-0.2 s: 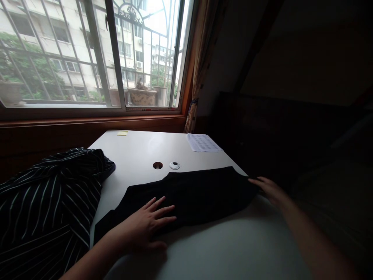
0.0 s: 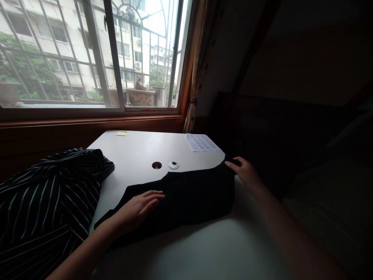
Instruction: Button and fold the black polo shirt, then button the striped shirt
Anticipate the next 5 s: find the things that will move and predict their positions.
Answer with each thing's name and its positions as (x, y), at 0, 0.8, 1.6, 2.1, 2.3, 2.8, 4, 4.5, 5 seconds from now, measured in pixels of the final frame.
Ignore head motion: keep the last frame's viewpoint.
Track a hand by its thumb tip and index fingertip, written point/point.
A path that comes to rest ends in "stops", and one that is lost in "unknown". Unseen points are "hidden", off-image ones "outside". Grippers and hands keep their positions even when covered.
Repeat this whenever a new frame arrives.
black polo shirt: (185, 198) (161, 209) (186, 215) (186, 216) (186, 217) (189, 217) (181, 224) stops
left hand: (156, 203)/(164, 198) (135, 181)/(135, 184) (153, 196)/(152, 197) (165, 197)/(165, 193) (169, 197)/(168, 189) (176, 220)/(185, 202) (136, 226)/(149, 215) (136, 221)/(152, 215) (187, 197)/(189, 183)
right hand: (226, 163)/(228, 162) (184, 239)/(175, 218) (227, 198)/(213, 190) (217, 233)/(207, 226) (219, 235)/(209, 230) (223, 218)/(215, 211) outside (198, 266)/(191, 258) (187, 242)/(185, 215)

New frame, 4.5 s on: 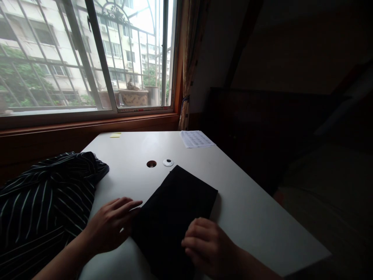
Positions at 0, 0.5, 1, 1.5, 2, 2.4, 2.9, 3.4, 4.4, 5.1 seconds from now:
left hand: (130, 218)/(146, 211) (181, 192)/(182, 179) (167, 174)/(168, 166) (186, 177)/(187, 169) (182, 171)/(182, 163) (188, 181)/(189, 171) (175, 205)/(177, 188) (146, 203)/(151, 190) outside/(200, 272) (164, 232)/(174, 222)
right hand: (188, 253)/(182, 247) (180, 234)/(179, 209) (181, 238)/(178, 211) (182, 243)/(179, 212) (188, 255)/(182, 219) (208, 222)/(198, 210) (209, 208)/(205, 193) (209, 209)/(205, 193) (208, 201)/(203, 190) (198, 189)/(193, 181)

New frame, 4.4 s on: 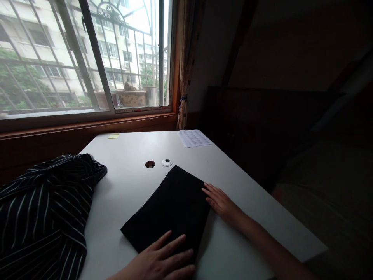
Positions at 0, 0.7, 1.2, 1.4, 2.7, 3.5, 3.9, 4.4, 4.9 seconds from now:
black polo shirt: (172, 216) (173, 218) (162, 220) stops
left hand: outside/(199, 271) (162, 233)/(172, 222) unknown
right hand: (207, 199)/(201, 189) (197, 189)/(191, 180) (177, 183)/(171, 176) (174, 188)/(167, 178) (188, 187)/(184, 185) (186, 194)/(183, 194) (185, 194)/(183, 192) (187, 189)/(184, 185) (187, 188)/(180, 185)

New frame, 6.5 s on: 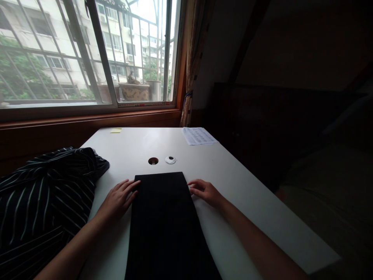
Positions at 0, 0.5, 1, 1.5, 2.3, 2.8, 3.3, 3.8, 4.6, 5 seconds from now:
black polo shirt: (166, 222) (165, 222) (178, 218) (220, 205) (244, 193) (245, 193) (245, 193) (245, 193) (249, 193) (255, 194)
right hand: (191, 191)/(188, 186) (187, 200)/(183, 200) (196, 192)/(194, 194) (226, 180)/(226, 184) (251, 175)/(250, 174) (267, 188)/(266, 181) (250, 180)/(246, 171) (238, 187)/(234, 178) (231, 183)/(227, 173) (235, 184)/(233, 174)

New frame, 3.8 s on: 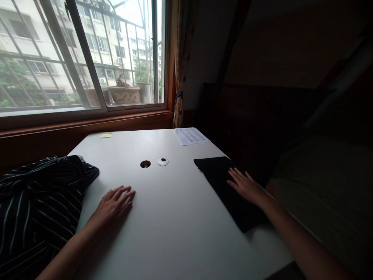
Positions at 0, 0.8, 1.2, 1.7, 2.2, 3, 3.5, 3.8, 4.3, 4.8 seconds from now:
black polo shirt: (235, 189) (237, 189) (242, 189) (245, 189) (239, 182) stops
right hand: (228, 184)/(225, 175) (222, 180)/(218, 170) (226, 180)/(224, 171) (229, 180)/(228, 170) (256, 194)/(256, 182) (202, 177)/(201, 167) unknown

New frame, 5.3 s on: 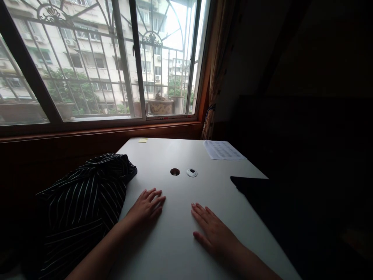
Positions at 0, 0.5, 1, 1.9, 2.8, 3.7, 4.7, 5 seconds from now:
black shirt with white stripes: (86, 207) (86, 207) (86, 207) (91, 213) (133, 213) stops
left hand: (160, 208)/(166, 198) (160, 209)/(166, 198) (159, 204)/(166, 195) (106, 166)/(110, 161) (190, 234)/(202, 225) (191, 235)/(202, 226) (189, 236)/(202, 225) (187, 235)/(201, 225)

